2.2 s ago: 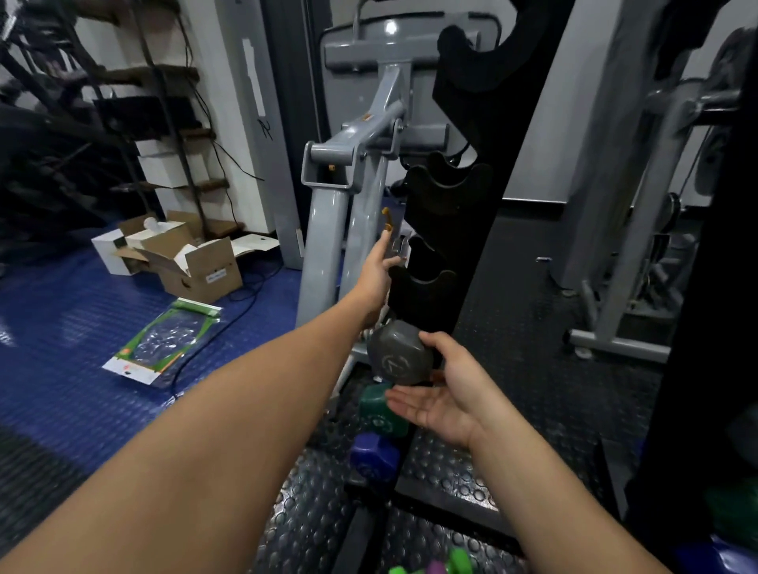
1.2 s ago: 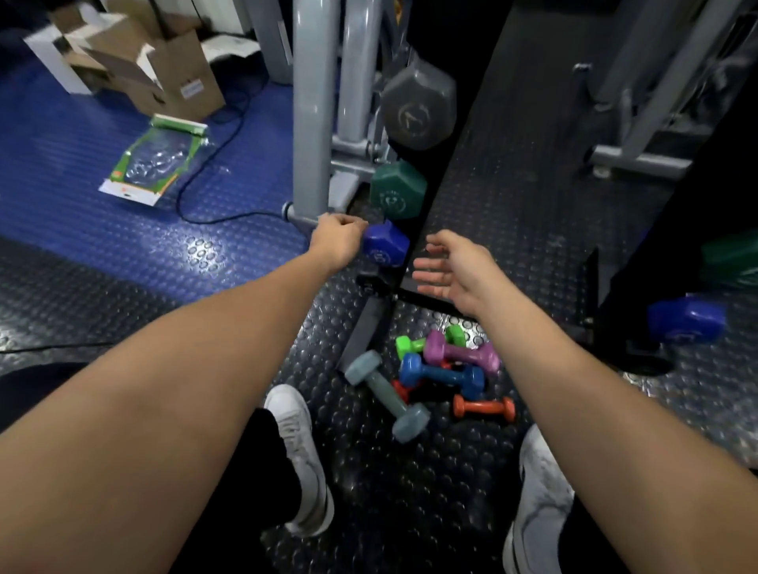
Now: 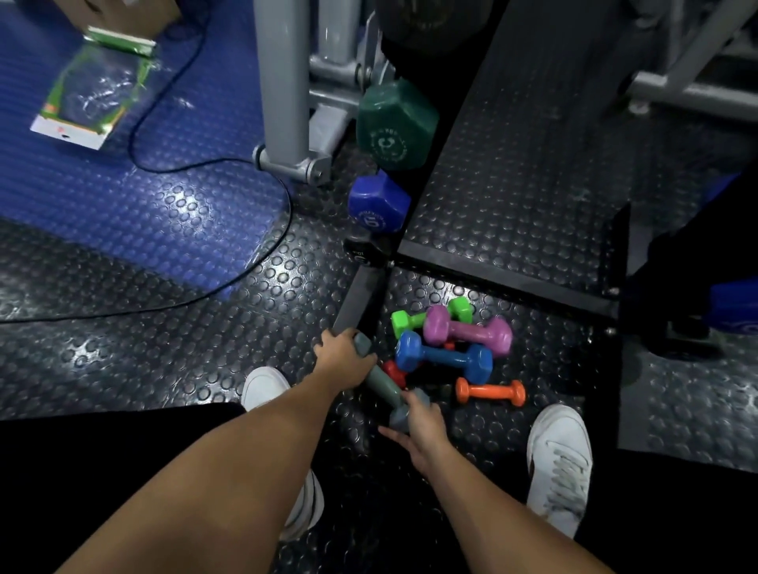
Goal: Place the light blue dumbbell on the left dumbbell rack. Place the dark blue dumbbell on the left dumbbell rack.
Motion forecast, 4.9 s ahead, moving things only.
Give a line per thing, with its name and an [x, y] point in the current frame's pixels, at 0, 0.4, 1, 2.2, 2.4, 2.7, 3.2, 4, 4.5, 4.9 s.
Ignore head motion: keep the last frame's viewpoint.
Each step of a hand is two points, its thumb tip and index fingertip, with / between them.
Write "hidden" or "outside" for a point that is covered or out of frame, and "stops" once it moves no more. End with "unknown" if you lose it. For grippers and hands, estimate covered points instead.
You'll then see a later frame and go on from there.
light blue dumbbell: [381, 382] [389, 343] [324, 58] outside outside outside outside outside stops
left hand: [376, 356]/[354, 333] [361, 315]/[351, 309] outside outside outside outside unknown
right hand: [401, 395]/[410, 398] [416, 349]/[424, 341] [387, 102]/[425, 109] unknown

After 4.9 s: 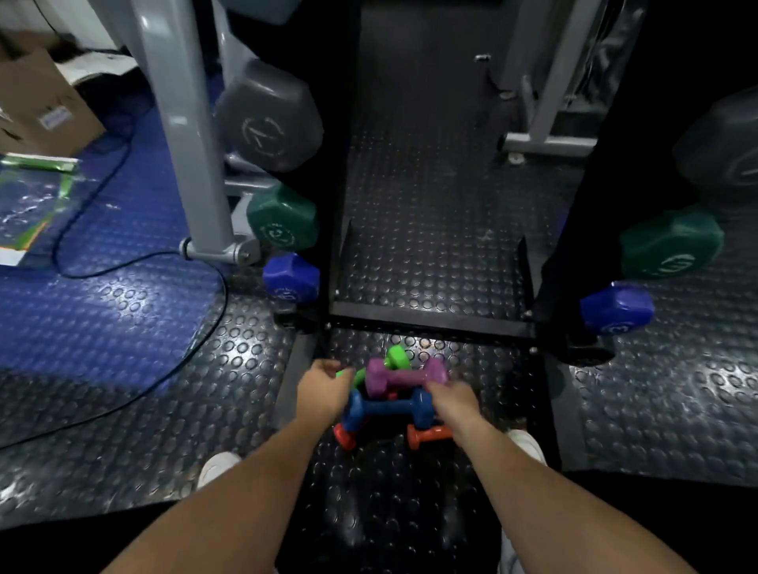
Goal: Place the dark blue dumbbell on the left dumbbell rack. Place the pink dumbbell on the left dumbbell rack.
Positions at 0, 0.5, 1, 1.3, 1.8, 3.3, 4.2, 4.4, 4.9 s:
dark blue dumbbell: [388, 408] [389, 405] [387, 370] [403, 300] outside outside outside outside outside
left hand: [352, 369]/[340, 370] [371, 395]/[347, 410] [360, 363]/[344, 371] [370, 288]/[354, 294] outside outside unknown
right hand: [424, 385]/[428, 394] [410, 390]/[422, 407] [411, 361]/[425, 371] [435, 286]/[453, 299] outside/[509, 17] unknown

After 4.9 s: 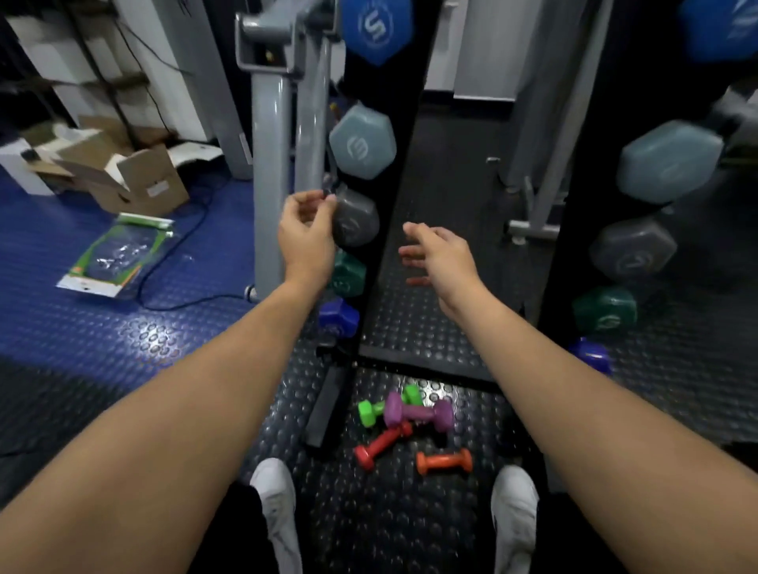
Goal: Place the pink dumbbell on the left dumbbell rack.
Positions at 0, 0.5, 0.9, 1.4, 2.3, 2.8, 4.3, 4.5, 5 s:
pink dumbbell: [418, 413] [418, 413] [420, 407] [420, 410] [434, 288] outside outside outside outside
left hand: [326, 199]/[326, 203] [401, 366]/[395, 367] [407, 394]/[393, 395] [408, 402]/[395, 398] [410, 282]/[390, 264] outside unknown
right hand: [404, 225]/[405, 241] [436, 375]/[439, 391] [438, 394]/[442, 399] [432, 405]/[436, 404] [457, 281]/[465, 274] outside outside outside outside

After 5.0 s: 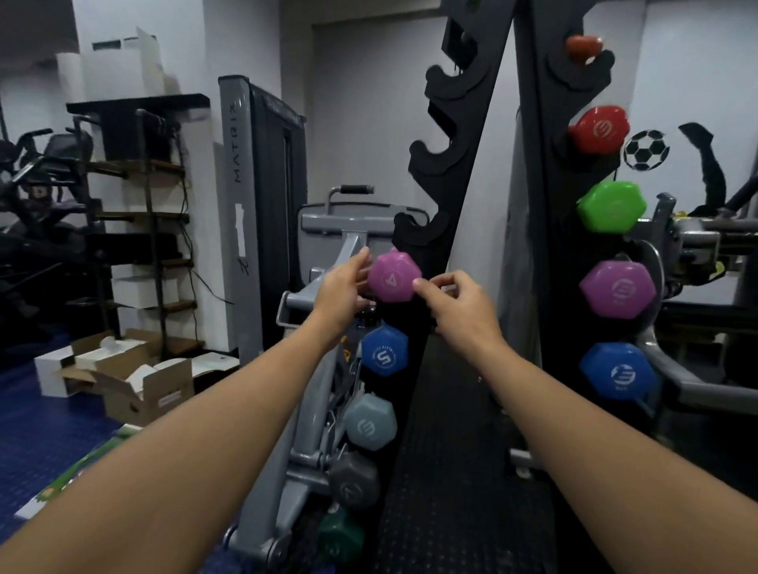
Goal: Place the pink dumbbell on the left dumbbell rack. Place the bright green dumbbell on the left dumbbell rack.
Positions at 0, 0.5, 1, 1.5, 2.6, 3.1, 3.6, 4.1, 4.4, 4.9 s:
bright green dumbbell: outside outside outside outside outside [328, 524] [332, 296] [388, 199] [408, 198] [410, 205]
left hand: [365, 253]/[381, 266] [337, 401]/[339, 417] outside outside outside [297, 534]/[280, 522] [298, 276]/[281, 261] [374, 182]/[370, 196] [401, 205]/[415, 211] [399, 193]/[412, 202]
right hand: [412, 277]/[426, 287] [416, 418]/[426, 425] outside outside outside [350, 514]/[368, 498] [358, 306]/[386, 295] [378, 211]/[415, 194] [389, 204]/[425, 183] [400, 205]/[431, 188]

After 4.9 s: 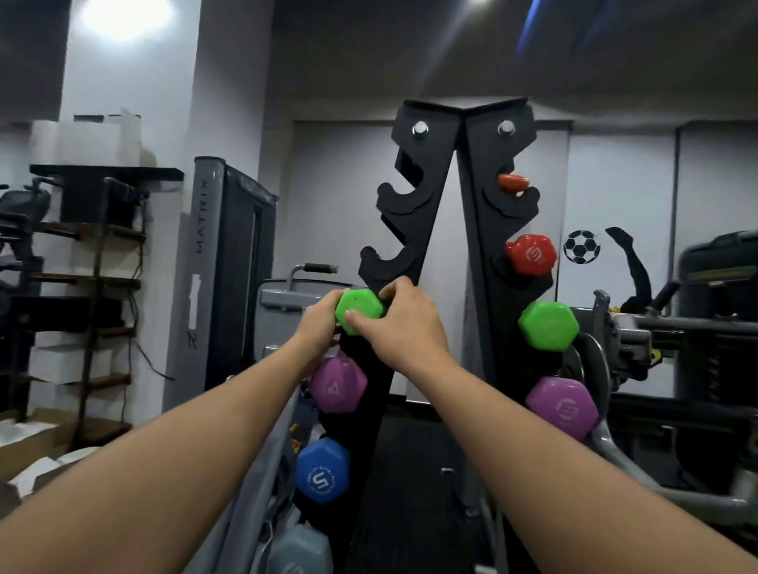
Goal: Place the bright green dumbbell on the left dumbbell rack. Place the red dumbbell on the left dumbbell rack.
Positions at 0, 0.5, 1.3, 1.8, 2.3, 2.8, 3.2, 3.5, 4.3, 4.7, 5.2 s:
red dumbbell: outside outside outside outside outside outside [279, 398] [310, 224] [371, 238] [380, 240] hidden
left hand: [349, 295]/[361, 305] [288, 422]/[284, 439] outside outside outside outside [238, 370]/[230, 352] [283, 199]/[272, 196] [378, 232]/[382, 242] [358, 246]/[362, 258] [341, 480]/[336, 494]
right hand: [344, 314]/[378, 297] [363, 420]/[382, 410] outside outside outside outside [317, 408]/[320, 385] [325, 225]/[346, 212] [362, 235]/[372, 221] [379, 260]/[392, 237] [387, 464]/[394, 454]

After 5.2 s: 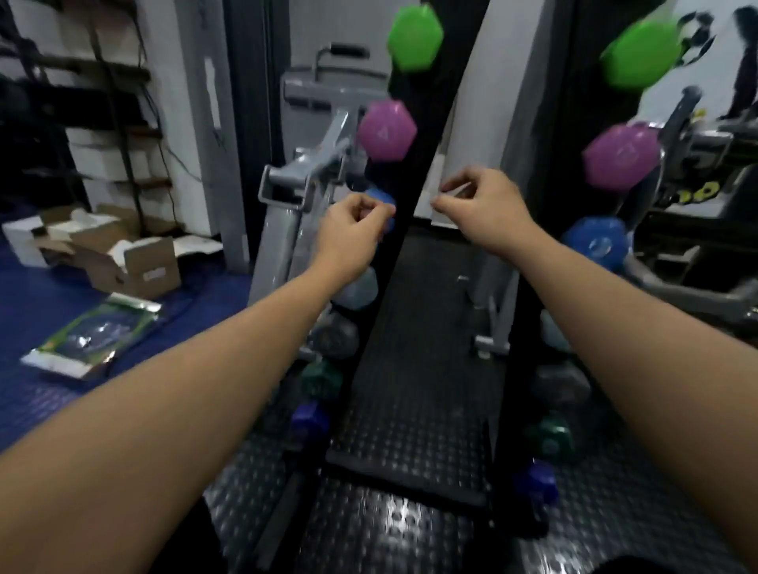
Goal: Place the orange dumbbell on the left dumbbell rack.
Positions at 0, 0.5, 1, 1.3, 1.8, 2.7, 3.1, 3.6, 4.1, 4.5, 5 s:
orange dumbbell: outside outside outside outside [362, 443] outside outside outside outside outside outside
left hand: [391, 211]/[386, 220] [372, 433]/[369, 439] outside outside [343, 442]/[339, 436] outside outside outside outside outside outside
right hand: [433, 199]/[439, 195] [396, 447]/[402, 454] outside outside [380, 431]/[379, 433] outside outside outside outside outside outside

